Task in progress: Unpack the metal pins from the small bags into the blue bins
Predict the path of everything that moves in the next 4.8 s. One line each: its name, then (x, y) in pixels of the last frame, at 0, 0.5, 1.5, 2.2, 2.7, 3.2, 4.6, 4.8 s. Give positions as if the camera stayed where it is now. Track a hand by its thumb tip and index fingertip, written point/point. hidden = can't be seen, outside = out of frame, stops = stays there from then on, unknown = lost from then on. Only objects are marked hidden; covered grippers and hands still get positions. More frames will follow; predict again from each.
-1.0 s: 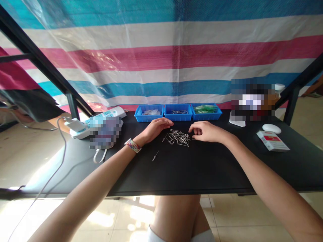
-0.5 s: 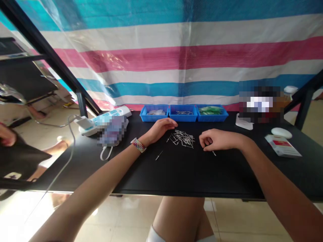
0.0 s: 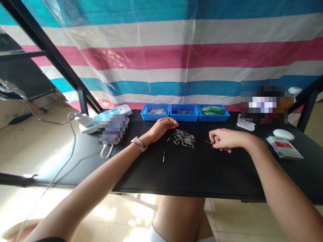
thin metal pin: (208, 143) (187, 130) (184, 129) (185, 129) (189, 110) hidden hidden hidden
left hand: (174, 121)/(175, 124) (181, 127)/(181, 129) (181, 125)/(178, 133) (183, 130)/(179, 131) (175, 124)/(174, 128) (175, 123)/(173, 127) (172, 120)/(171, 124) (172, 120)/(171, 124)
right hand: (214, 149)/(215, 145) (191, 133)/(193, 132) (187, 131)/(191, 131) (187, 131)/(192, 130) (194, 113)/(194, 112) (163, 166)/(162, 158) (170, 150)/(166, 153) (169, 149)/(168, 154)

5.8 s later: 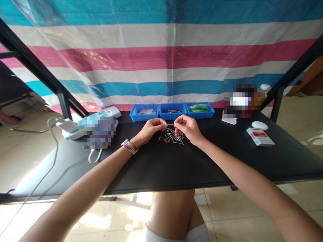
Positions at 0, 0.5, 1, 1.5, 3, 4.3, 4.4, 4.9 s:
thin metal pin: (171, 124) (170, 125) (171, 125) (174, 110) hidden hidden hidden hidden
left hand: (168, 125)/(165, 127) (166, 126)/(165, 128) (168, 129)/(164, 128) (163, 124)/(163, 125) (164, 119)/(163, 126) (166, 124)/(163, 126) stops
right hand: (172, 124)/(176, 124) (172, 127)/(176, 126) (172, 127)/(177, 126) (179, 111)/(177, 111) (172, 123)/(174, 122) stops

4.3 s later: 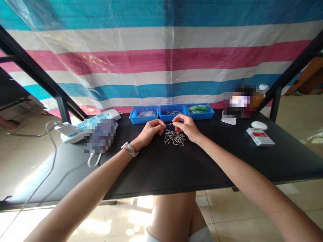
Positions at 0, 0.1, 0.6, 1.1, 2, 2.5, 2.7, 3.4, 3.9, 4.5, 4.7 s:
right hand: (172, 124)/(174, 122) (173, 124)/(174, 123) (172, 125)/(175, 123) (174, 125)/(172, 125) (171, 123)/(170, 123) (170, 123)/(172, 122) (171, 123)/(173, 122) (171, 126)/(174, 123) (170, 123)/(175, 122) (174, 130)/(173, 131) (175, 133)/(173, 134)

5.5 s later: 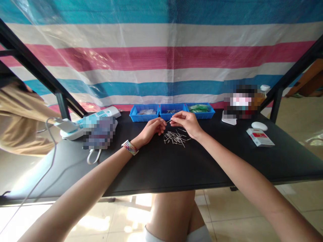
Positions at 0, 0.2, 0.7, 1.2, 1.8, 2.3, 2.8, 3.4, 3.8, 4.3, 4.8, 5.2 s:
thin metal pin: hidden hidden hidden hidden hidden hidden (167, 123) (169, 124) (168, 123) (169, 122) (170, 122) (176, 111)
thin metal pin: hidden hidden hidden hidden hidden hidden hidden (159, 135) (159, 135) (159, 135) (159, 135) (160, 128)
left hand: (165, 120)/(165, 125) (167, 121)/(165, 127) (167, 123)/(163, 125) (166, 121)/(163, 125) (168, 125)/(164, 124) (169, 133)/(171, 133) (166, 127)/(169, 123) (169, 126)/(165, 124) (166, 122)/(164, 128) (166, 121)/(163, 127) (167, 123)/(164, 124) (159, 136)/(159, 134)
right hand: (171, 119)/(173, 119) (170, 120)/(173, 120) (170, 121)/(173, 122) (170, 122)/(173, 121) (173, 117)/(176, 117) (178, 118)/(177, 120) (174, 122)/(172, 124) (169, 124)/(173, 123) (171, 123)/(173, 123) (172, 122)/(174, 122) (172, 123)/(176, 122) (178, 113)/(178, 112)

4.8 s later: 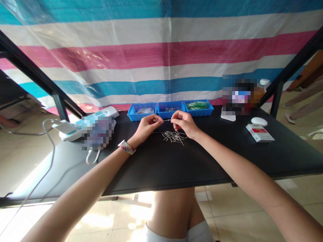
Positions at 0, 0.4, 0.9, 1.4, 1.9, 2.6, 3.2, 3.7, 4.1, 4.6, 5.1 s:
thin metal pin: (168, 120) (174, 110) hidden hidden hidden hidden hidden hidden hidden hidden hidden
thin metal pin: (156, 132) (157, 126) (159, 118) (166, 120) (165, 122) (167, 121) (166, 122) (167, 122) (174, 109) hidden hidden
thin metal pin: hidden hidden hidden hidden hidden hidden hidden hidden hidden (162, 134) (165, 122)
left hand: (165, 122)/(162, 122) (158, 135)/(157, 132) (158, 123)/(160, 119) (163, 122)/(159, 120) (163, 121)/(160, 127) (164, 124)/(159, 124) (163, 123)/(159, 126) (162, 125)/(160, 125) (157, 134)/(161, 131) (157, 135)/(158, 135) (164, 124)/(159, 124)
right hand: (170, 121)/(173, 120) (176, 111)/(176, 110) (171, 119)/(171, 119) (168, 120)/(169, 120) (167, 124)/(169, 122) (168, 121)/(171, 121) (168, 123)/(171, 122) (170, 123)/(173, 122) (178, 110)/(177, 108) (173, 117)/(172, 118) (166, 123)/(170, 122)

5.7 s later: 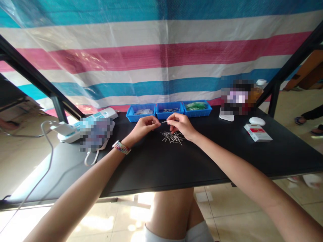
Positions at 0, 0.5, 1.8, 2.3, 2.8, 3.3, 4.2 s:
left hand: (163, 125)/(158, 126) (160, 122)/(158, 127) (159, 134)/(160, 134) (162, 124)/(160, 126) (163, 123)/(158, 125) (160, 120)/(157, 127) (163, 123)/(159, 124)

